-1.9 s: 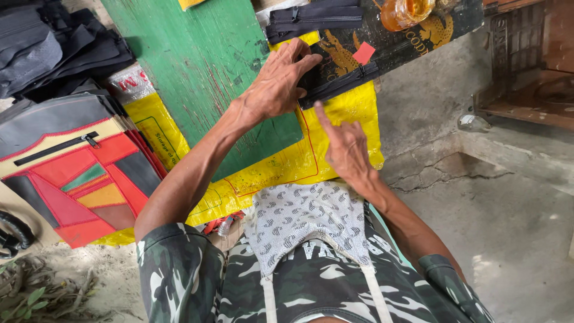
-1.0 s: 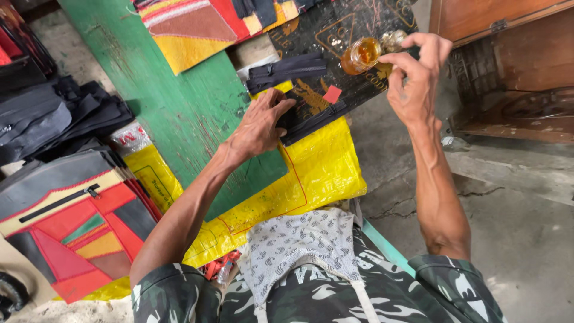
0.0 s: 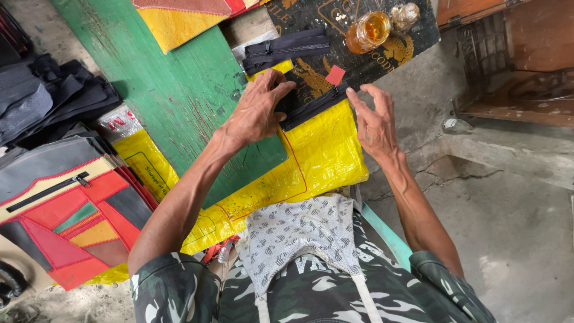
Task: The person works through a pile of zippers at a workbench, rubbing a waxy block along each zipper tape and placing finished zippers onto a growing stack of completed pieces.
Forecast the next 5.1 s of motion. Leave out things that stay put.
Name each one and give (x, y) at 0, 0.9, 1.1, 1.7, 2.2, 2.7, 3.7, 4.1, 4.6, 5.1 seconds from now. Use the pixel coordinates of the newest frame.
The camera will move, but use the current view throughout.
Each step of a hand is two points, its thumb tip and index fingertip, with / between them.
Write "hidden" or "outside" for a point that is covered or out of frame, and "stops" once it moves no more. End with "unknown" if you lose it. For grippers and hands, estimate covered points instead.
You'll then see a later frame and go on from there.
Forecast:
right hand: (362, 112)/(349, 91) (367, 122)/(350, 103) (368, 121)/(353, 93) (362, 130)/(340, 103) (412, 54)/(389, 35) (411, 48)/(385, 32) (355, 128)/(354, 95) (347, 132)/(340, 101) (330, 144)/(317, 115) (318, 153)/(304, 125)

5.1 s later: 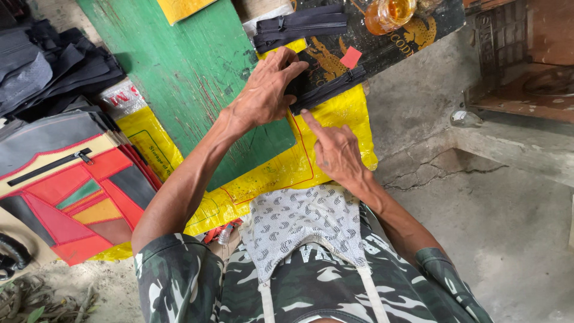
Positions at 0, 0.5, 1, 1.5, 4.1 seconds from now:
left hand: (287, 104)/(305, 63) (289, 105)/(306, 63) (288, 105)/(305, 64) (288, 104)/(304, 64) (205, 50)/(207, 49)
right hand: (324, 139)/(311, 109) (317, 143)/(304, 110) (339, 112)/(335, 92) (348, 82)/(369, 43) unknown

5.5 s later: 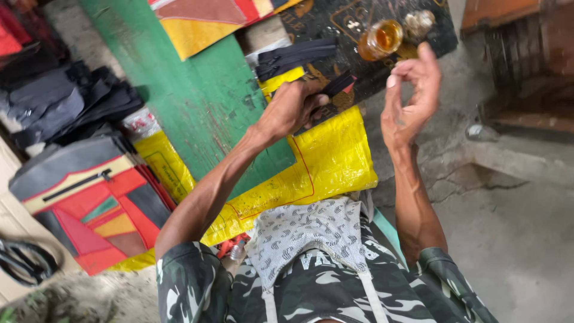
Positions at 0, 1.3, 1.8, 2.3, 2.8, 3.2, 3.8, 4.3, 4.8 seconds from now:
black zipper: (330, 90) (344, 100) (329, 107) (328, 108) (327, 109) (325, 109) (321, 112) (318, 113) (325, 108)
left hand: (326, 97)/(316, 107) (336, 105)/(327, 115) (300, 125)/(294, 109) (300, 126)/(295, 111) (299, 127)/(294, 111) (298, 128)/(293, 110) (294, 133)/(282, 116) (299, 114)/(287, 97) (297, 114)/(299, 76)
right hand: (391, 76)/(419, 48) (364, 113)/(375, 90) (357, 106)/(379, 86) (332, 110)/(372, 88) (321, 117)/(366, 85) (318, 117)/(364, 88) (304, 126)/(353, 90) (304, 129)/(354, 93) (403, 62)/(388, 40)

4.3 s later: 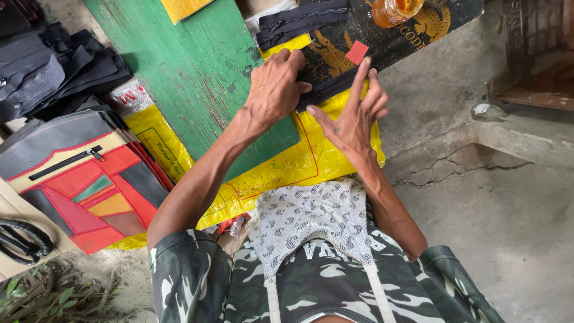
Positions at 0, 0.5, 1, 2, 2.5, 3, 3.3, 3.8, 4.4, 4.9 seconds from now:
left hand: (309, 88)/(296, 68) (306, 88)/(310, 44) stops
right hand: (314, 106)/(372, 64) (432, 28)/(417, 0) (433, 18)/outside (372, 122)/(378, 74) (371, 117)/(374, 70) (367, 117)/(365, 74) (357, 121)/(347, 84) (340, 134)/(322, 98) (327, 139)/(307, 105) (341, 131)/(332, 93)

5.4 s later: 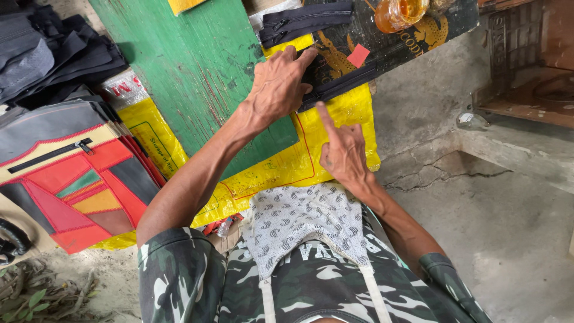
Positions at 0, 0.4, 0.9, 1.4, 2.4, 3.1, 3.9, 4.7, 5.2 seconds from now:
right hand: (330, 143)/(320, 103) (325, 144)/(311, 106) (322, 145)/(309, 106) (434, 67)/(418, 46) (387, 90)/(376, 74) (384, 100)/(376, 73) (383, 109)/(377, 78) (438, 27)/(417, 14) (457, 41)/(439, 36)

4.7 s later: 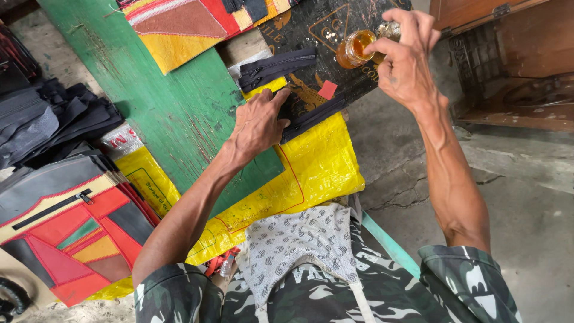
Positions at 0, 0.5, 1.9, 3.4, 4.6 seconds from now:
left hand: (285, 126)/(286, 89) (286, 127)/(286, 91) (285, 127)/(287, 89) (278, 119)/(281, 99) (282, 142)/(284, 134)
right hand: (394, 64)/(373, 55) (409, 74)/(392, 72) (316, 152)/(311, 130) (312, 139)/(298, 113) (307, 129)/(291, 99)

